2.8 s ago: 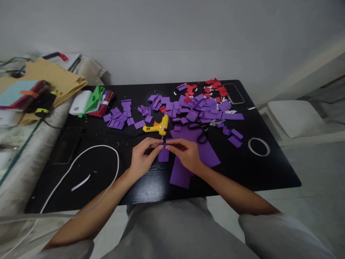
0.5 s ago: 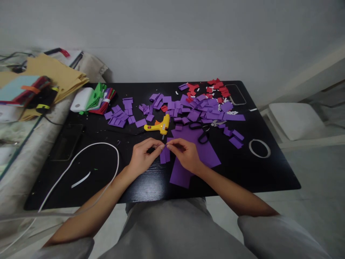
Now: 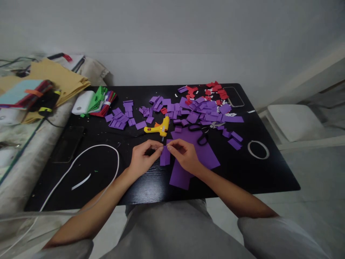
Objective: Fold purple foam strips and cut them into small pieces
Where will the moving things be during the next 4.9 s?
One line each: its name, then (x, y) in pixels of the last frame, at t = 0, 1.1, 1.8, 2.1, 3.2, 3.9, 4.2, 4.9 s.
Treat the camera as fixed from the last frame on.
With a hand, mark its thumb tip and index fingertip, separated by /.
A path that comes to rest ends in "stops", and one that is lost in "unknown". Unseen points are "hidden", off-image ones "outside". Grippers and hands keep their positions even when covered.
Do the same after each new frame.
folded purple strip: (165, 153) (166, 154) (165, 152) (165, 152) (166, 136) (163, 145) (163, 148) (165, 149)
left hand: (163, 148)/(162, 147) (163, 148)/(162, 149) (163, 149)/(162, 150) (164, 150)/(162, 150) (154, 143)/(155, 139) (156, 142)/(160, 143) (162, 145)/(159, 141) (163, 153)/(166, 142)

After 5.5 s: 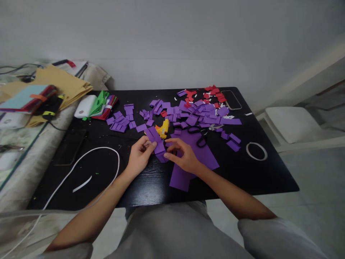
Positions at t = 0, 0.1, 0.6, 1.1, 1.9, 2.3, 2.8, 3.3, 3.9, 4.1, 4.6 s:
folded purple strip: (157, 143) (157, 141) (159, 144) (160, 144) (166, 138) (166, 143) (165, 139) (165, 148) (165, 152) stops
left hand: (158, 142)/(155, 146) (159, 143)/(156, 146) (161, 144)/(156, 144) (159, 145)/(154, 145) (165, 152)/(161, 140) (165, 153)/(162, 140) (164, 151)/(159, 140) (164, 149)/(162, 148) stops
right hand: (163, 156)/(164, 143) (163, 156)/(164, 143) (165, 157)/(166, 143) (164, 155)/(163, 150) (166, 153)/(168, 144) (166, 153)/(168, 144) (167, 151)/(167, 146) stops

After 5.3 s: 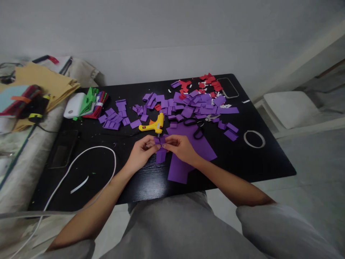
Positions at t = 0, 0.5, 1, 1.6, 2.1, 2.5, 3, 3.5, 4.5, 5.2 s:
folded purple strip: (161, 150) (162, 143) (161, 144) (161, 141) (160, 144) (160, 142) (159, 146) stops
left hand: (163, 147)/(159, 144) (161, 146)/(153, 141) (161, 146)/(159, 144) (161, 146)/(159, 143) (160, 144)/(156, 143) (160, 144)/(155, 145) (158, 144)/(153, 146) (160, 145)/(152, 146) (161, 146)/(157, 144) (160, 144)/(155, 141)

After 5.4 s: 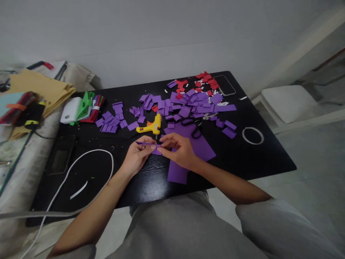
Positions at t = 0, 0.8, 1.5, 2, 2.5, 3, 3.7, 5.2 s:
folded purple strip: (153, 147) (157, 148) (156, 147) (157, 150) (156, 148) (159, 147) stops
left hand: (157, 146)/(153, 144) (158, 148)/(154, 144) (157, 145)/(153, 143) (160, 153)/(157, 146) (157, 152)/(155, 148) (155, 151)/(154, 152) (155, 153)/(155, 154) (156, 152)/(152, 155)
right hand: (157, 150)/(160, 142) (158, 149)/(160, 143) (159, 147)/(162, 148) (159, 152)/(165, 154) stops

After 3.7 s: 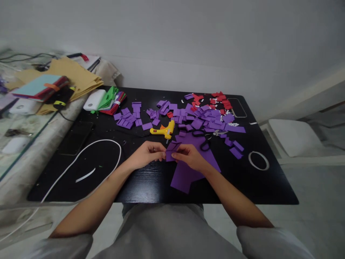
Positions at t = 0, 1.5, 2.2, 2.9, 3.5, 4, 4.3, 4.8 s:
left hand: (166, 155)/(166, 157) (167, 155)/(162, 156) (168, 155)/(161, 157) (167, 156)/(162, 157) (170, 160)/(167, 158) (165, 152)/(163, 151) (169, 154)/(167, 148) (164, 150)/(167, 151)
right hand: (170, 155)/(174, 157) (169, 154)/(175, 157) (169, 153)/(172, 154) (173, 157)/(175, 157) (169, 157)/(176, 158) (173, 151)/(179, 154) (170, 152)/(172, 151) (173, 150)/(173, 150)

